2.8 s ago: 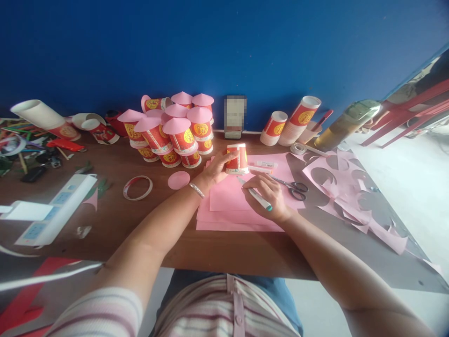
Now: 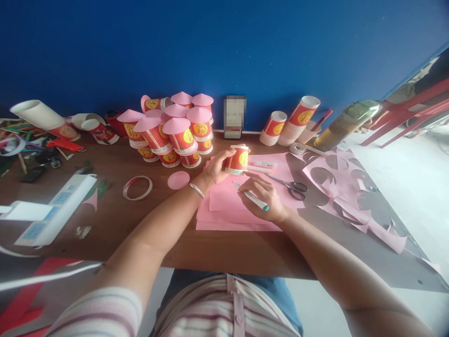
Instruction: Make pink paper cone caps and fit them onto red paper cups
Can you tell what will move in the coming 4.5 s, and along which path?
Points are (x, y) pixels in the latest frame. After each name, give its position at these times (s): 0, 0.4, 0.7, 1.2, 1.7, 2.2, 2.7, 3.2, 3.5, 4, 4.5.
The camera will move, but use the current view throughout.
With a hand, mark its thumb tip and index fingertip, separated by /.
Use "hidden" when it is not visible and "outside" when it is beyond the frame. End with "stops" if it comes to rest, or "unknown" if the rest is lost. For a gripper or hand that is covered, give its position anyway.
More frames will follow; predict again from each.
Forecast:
white marker with teal end: (253, 198) (256, 198) (257, 198) (262, 195) (263, 193) (262, 196) (259, 197) (259, 195) (262, 196) (257, 197) (255, 197)
right hand: (244, 193)/(239, 196) (245, 193)/(241, 195) (245, 192)/(242, 195) (250, 184)/(248, 187) (251, 182)/(250, 188) (251, 185)/(248, 190) (249, 187)/(246, 190) (249, 185)/(245, 189) (249, 186)/(246, 191) (247, 190)/(242, 194) (245, 192)/(241, 195)

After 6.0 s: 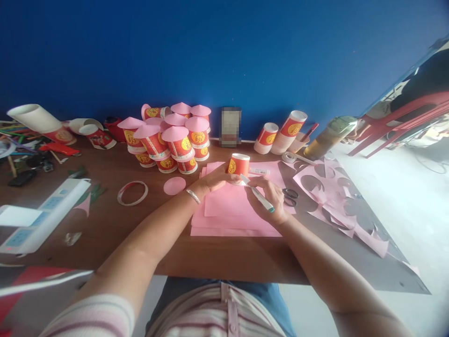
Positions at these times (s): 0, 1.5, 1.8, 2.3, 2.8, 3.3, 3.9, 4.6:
red paper cup with gold emblem: (239, 168) (228, 159) (230, 159) (231, 161) (231, 162) (231, 161) stops
white marker with teal end: (261, 198) (266, 154) (261, 160) (252, 170) (252, 170) (256, 167) (262, 153) (236, 127)
left hand: (242, 179)/(249, 170) (236, 164)/(237, 159) (237, 166)/(239, 162) (239, 170)/(235, 166) (239, 169)/(237, 165) (237, 168)/(238, 161) (235, 165)/(236, 162) (233, 165)/(235, 160)
right hand: (248, 187)/(247, 187) (256, 149)/(258, 155) (248, 155)/(250, 158) (241, 164)/(241, 166) (241, 165)/(241, 166) (245, 161)/(245, 163) (253, 149)/(248, 146) (240, 138)/(232, 132)

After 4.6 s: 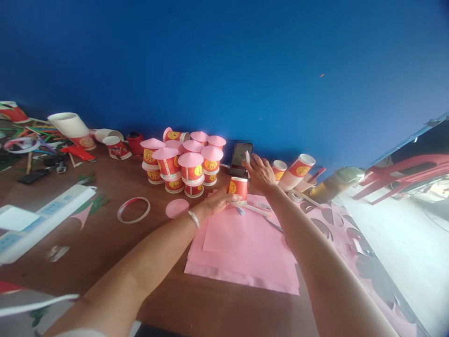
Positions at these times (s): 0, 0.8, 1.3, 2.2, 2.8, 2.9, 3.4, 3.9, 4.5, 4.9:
white marker with teal end: (248, 158) (271, 205) (273, 208) (269, 209) (262, 217) (259, 219) (258, 215) (256, 218) (259, 217) (261, 215)
left hand: (242, 198)/(244, 191) (243, 200)/(247, 196) (242, 202)/(248, 195) (243, 202)/(249, 195) (246, 203)/(246, 198) (247, 205)/(245, 197) (249, 207)/(247, 191) (246, 204)/(244, 191) stops
right hand: (250, 170)/(243, 163) (262, 197)/(257, 196) (262, 199)/(262, 201) (259, 200)/(259, 203) (254, 207)/(252, 210) (252, 208)/(249, 210) (252, 206)/(249, 206) (250, 208)/(246, 210) (253, 207)/(250, 209) (255, 206)/(252, 208)

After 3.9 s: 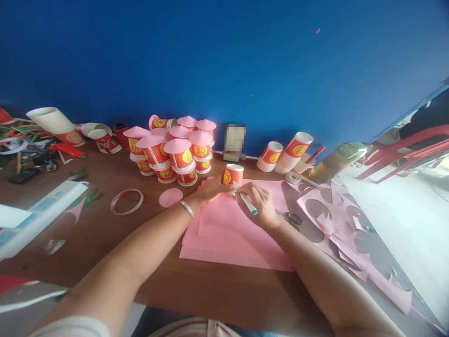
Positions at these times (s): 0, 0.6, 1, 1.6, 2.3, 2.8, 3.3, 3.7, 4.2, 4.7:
white marker with teal end: (247, 201) (250, 200) (252, 198) (254, 198) (253, 198) (250, 201) (248, 204) (249, 202) (254, 197) (256, 195)
right hand: (241, 192)/(237, 194) (244, 191)/(240, 193) (246, 189)/(243, 192) (247, 189)/(244, 192) (246, 189)/(242, 190) (245, 192)/(241, 196) (242, 194)/(237, 195) (243, 192)/(239, 194) (247, 189)/(245, 191) (249, 188)/(243, 187)

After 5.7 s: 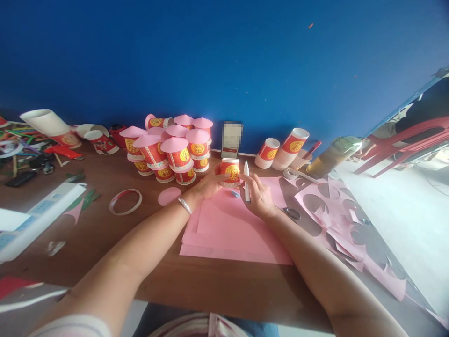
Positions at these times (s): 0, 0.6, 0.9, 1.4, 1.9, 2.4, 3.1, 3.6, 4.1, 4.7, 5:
white marker with teal end: (247, 183) (251, 185) (258, 184) (249, 193) (249, 197) (244, 200) (247, 197) (244, 199) (240, 199) (247, 193) (250, 191)
left hand: (232, 175)/(235, 165) (230, 175)/(237, 169) (228, 178)/(238, 173) (233, 181)/(237, 180) (235, 184)/(236, 182) (235, 187)/(235, 183) (239, 187)/(236, 176) (238, 188)/(236, 175) (239, 188)/(236, 178) (235, 184)/(235, 181) (234, 183)/(238, 181)
right hand: (243, 186)/(238, 176) (243, 187)/(239, 178) (250, 179)/(250, 181) (241, 187)/(238, 186) (242, 191)/(236, 190) (238, 194)/(234, 193) (242, 191)/(237, 190) (240, 193)/(234, 192) (239, 193)/(232, 194) (244, 188)/(240, 190) (245, 185)/(242, 188)

